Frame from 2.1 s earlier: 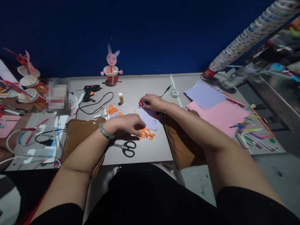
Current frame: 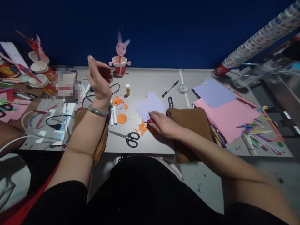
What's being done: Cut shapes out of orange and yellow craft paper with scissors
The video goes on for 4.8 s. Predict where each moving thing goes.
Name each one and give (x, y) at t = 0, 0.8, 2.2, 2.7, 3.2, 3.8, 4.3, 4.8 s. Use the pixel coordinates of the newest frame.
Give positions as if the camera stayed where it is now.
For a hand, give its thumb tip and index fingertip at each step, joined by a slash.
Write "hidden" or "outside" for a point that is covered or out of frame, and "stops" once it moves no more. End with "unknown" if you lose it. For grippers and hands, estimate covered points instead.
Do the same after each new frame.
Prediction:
cut purple paper piece: (151, 106) (151, 106) (151, 106) (151, 103) (152, 99) (172, 108) (210, 115) (208, 114)
left hand: (84, 57)/(107, 69) (149, 115)/(152, 115) (145, 123)/(150, 115) unknown
right hand: (149, 123)/(148, 121) (149, 121)/(149, 117) (153, 126)/(154, 126) (163, 123)/(163, 123) (173, 123)/(174, 125) (178, 111)/(181, 118) (218, 118)/(221, 118) (244, 111)/(260, 117)

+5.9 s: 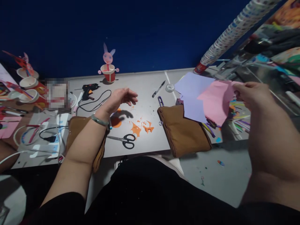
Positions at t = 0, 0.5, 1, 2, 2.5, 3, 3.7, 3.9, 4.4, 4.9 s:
large pink paper sheet: hidden (216, 97) (219, 95) (226, 91) stops
large yellow paper sheet: hidden hidden hidden hidden hidden hidden hidden (261, 109) outside (222, 98)
large purple paper sheet: hidden hidden hidden hidden hidden hidden (254, 109) (256, 107) (239, 117) (239, 117)
left hand: (131, 85)/(137, 97) (141, 117)/(143, 113) (142, 120)/(144, 115) (140, 121)/(143, 117) (142, 120)/(143, 117) (96, 72)/(108, 84) (97, 77)/(111, 86) (98, 77)/(112, 87) (103, 78)/(115, 89) (107, 78)/(118, 90)

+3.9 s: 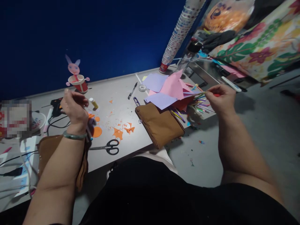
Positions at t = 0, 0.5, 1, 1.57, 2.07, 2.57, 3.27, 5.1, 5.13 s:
rectangular purple paper sheet: (155, 83) (155, 83) (155, 83) (155, 83) (150, 81) (157, 78) (172, 82) (171, 85) (171, 85)
large yellow paper sheet: (197, 94) (217, 67) (168, 92) (172, 88) (170, 92) stops
small yellow paper piece: (144, 79) (144, 79) (144, 79) (144, 79) (144, 79) (144, 79) (144, 79) (94, 85) (94, 86)
large purple paper sheet: (188, 94) (172, 103) stops
left hand: (62, 90)/(81, 97) (69, 90)/(84, 99) (73, 90)/(88, 99) (81, 90)/(94, 101) (84, 92)/(95, 102) (89, 92)/(100, 104) (87, 91)/(97, 102) (114, 118)/(104, 111) (113, 118)/(104, 112)
right hand: (206, 93)/(206, 92) (256, 43)/(250, 47) (176, 103)/(178, 106) (176, 104)/(175, 105) (153, 84)/(154, 81) (154, 89)/(158, 88) (152, 87)/(153, 86) (100, 88)/(101, 86) (100, 89)/(101, 88)

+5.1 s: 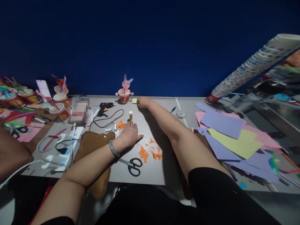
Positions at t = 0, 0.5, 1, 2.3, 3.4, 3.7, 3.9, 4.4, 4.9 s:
small yellow paper piece: (135, 101) (147, 140) hidden (150, 129) (147, 131) (144, 130) stops
left hand: (142, 135)/(135, 125) (147, 142)/(139, 140) (153, 150)/(151, 143) (149, 134)/(143, 138) (145, 137)/(145, 133) (145, 137)/(143, 133) (146, 145)/(143, 136) stops
right hand: (139, 104)/(139, 102) (154, 141)/(154, 142) unknown

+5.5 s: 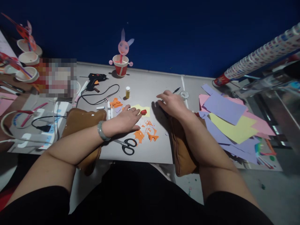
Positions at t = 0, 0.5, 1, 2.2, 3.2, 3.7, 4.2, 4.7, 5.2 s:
small red cap: (143, 112) (143, 112) (143, 112) (146, 103) (144, 102) (154, 94) (159, 92) (149, 101) (143, 104)
small yellow paper piece: (142, 110) (142, 110) (142, 110) (141, 111) (143, 117) (147, 106) (154, 136) (145, 115) (145, 120)
black pen: (174, 92) (169, 90) (163, 89) (154, 93) (152, 94) (165, 88) (169, 87) (157, 91) (149, 95)
left hand: (139, 127)/(139, 118) (139, 128)/(139, 119) (128, 106)/(129, 109) (141, 130)/(138, 118) (136, 118)/(136, 121) (139, 108)/(140, 109) (147, 132)/(146, 135) (140, 118)/(139, 119) (143, 138)/(144, 123)
right hand: (159, 101)/(156, 99) (167, 94)/(163, 94) (158, 99)/(152, 93) (149, 106)/(147, 103) (143, 103)/(147, 101) (153, 93)/(158, 92) (157, 91)/(160, 91) (148, 104)/(150, 100) (143, 108)/(143, 107)

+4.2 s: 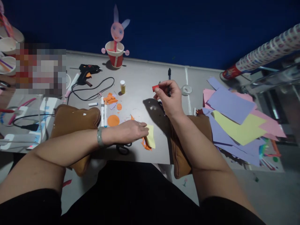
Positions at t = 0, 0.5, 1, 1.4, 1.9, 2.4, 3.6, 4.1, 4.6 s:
small red cap: (155, 88) (145, 99) (139, 102) (135, 105) (135, 105) (136, 104) hidden (141, 105) hidden
small yellow paper piece: (150, 136) (142, 113) (142, 118) stops
black pen: (169, 81) (156, 86) (147, 90) (144, 93) (145, 91) (144, 91) (145, 92) (150, 91) (151, 93)
left hand: (143, 131)/(143, 134) (136, 116)/(135, 117) (139, 137)/(141, 120) (138, 138)/(139, 123) (139, 139)/(140, 122) (138, 139)/(140, 122) (135, 126)/(133, 120) (132, 124)/(131, 120) unknown
right hand: (155, 86)/(159, 86) (145, 100)/(148, 97) (140, 105)/(140, 104) (139, 108)/(139, 106) (139, 108)/(138, 104) (139, 108)/(138, 104) (140, 107)/(139, 104) (147, 108)/(143, 102) (147, 108)/(145, 104)

